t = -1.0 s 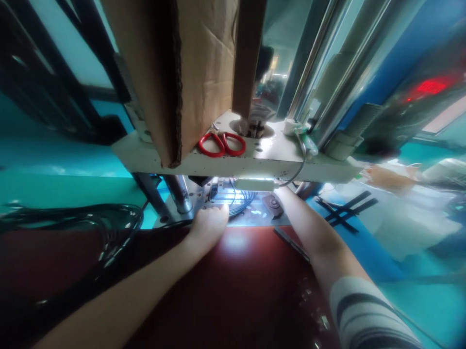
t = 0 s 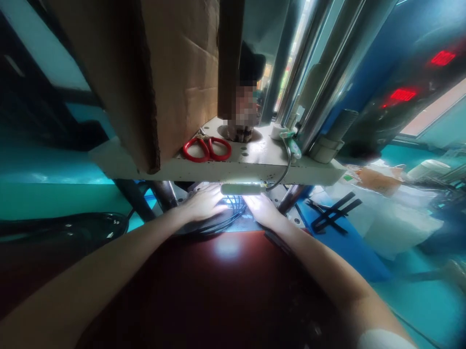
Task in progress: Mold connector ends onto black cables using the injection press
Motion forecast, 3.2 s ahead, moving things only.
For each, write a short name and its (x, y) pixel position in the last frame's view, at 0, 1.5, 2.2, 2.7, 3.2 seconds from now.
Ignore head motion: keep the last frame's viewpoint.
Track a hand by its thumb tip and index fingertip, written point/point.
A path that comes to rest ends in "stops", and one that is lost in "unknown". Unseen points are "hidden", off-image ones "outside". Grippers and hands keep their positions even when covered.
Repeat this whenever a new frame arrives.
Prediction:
left hand: (228, 206)/(229, 196) (235, 194)/(234, 188) (246, 200)/(245, 192) (246, 201)/(243, 194) (224, 198)/(225, 184)

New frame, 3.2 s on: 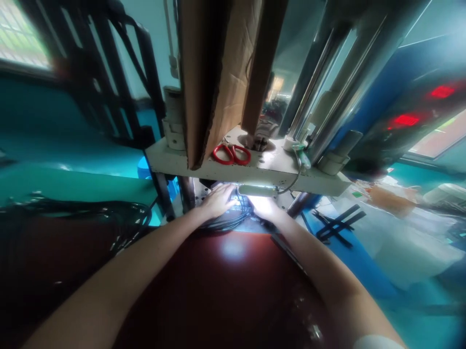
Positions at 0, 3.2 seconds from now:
bundle of black cables with connectors: (218, 222) (207, 224)
left hand: (236, 199)/(237, 187) (201, 230)/(208, 218)
right hand: (255, 202)/(246, 198) (271, 224)/(262, 221)

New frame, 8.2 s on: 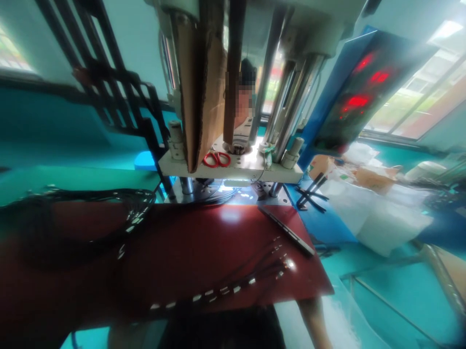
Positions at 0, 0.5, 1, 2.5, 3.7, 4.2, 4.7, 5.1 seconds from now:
bundle of black cables with connectors: (244, 281) (244, 281) (244, 281) (246, 260) (215, 247) (243, 262) (237, 265) (235, 263)
dark slotted metal jig bar: (287, 231) (287, 231) (287, 231) (287, 231) hidden hidden hidden (272, 228)
right hand: (294, 287)/(294, 279) (295, 286)/(296, 274) (299, 289)/(304, 278) (276, 260)/(272, 253) (247, 219)/(265, 229) (257, 235)/(239, 219) unknown

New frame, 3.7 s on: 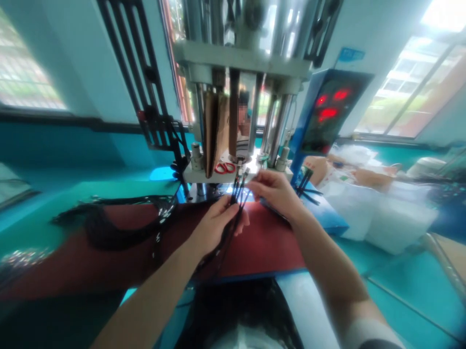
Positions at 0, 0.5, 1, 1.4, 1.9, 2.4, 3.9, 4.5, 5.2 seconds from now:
bundle of black cables with connectors: (230, 215) (249, 231) (246, 244) (244, 242) (253, 254) (254, 250) (249, 244) (235, 235) (242, 241)
dark slotted metal jig bar: hidden hidden hidden (276, 225) (265, 226) (259, 225) (258, 231) (259, 231) (255, 233)
left hand: (241, 204)/(242, 207) (268, 221)/(266, 230) (260, 235)/(255, 238) (257, 233)/(251, 239) (265, 247)/(265, 250) (266, 245)/(265, 252) (264, 236)/(259, 241) (249, 223)/(248, 229) (257, 232)/(253, 235)
right hand: (247, 183)/(259, 191) (256, 200)/(244, 195) unknown

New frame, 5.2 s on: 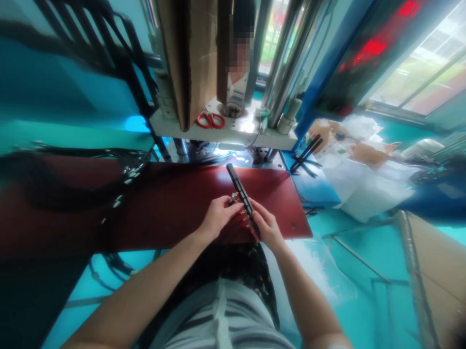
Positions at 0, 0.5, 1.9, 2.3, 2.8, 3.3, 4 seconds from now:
left hand: (244, 204)/(240, 206) (242, 206)/(239, 212) (227, 196)/(222, 197) (239, 197)/(237, 202) (236, 193)/(234, 200) (233, 196)/(227, 203) (224, 190)/(222, 199)

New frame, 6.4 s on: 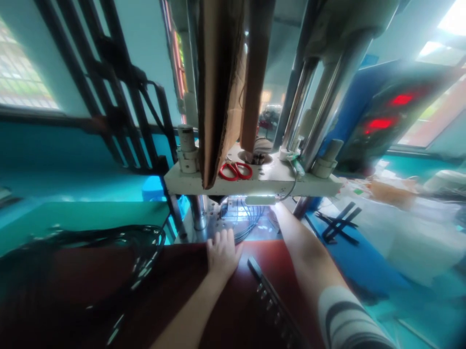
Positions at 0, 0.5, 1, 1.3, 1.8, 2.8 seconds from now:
bundle of black cables with connectors: (227, 239) (225, 241) (245, 260) (267, 293) outside hidden
dark slotted metal jig bar: hidden hidden (252, 205) (256, 221) (308, 247) (301, 268)
left hand: (240, 242)/(231, 232) (231, 241)/(231, 230) (260, 266)/(256, 252) (280, 276)/(284, 272) outside unknown

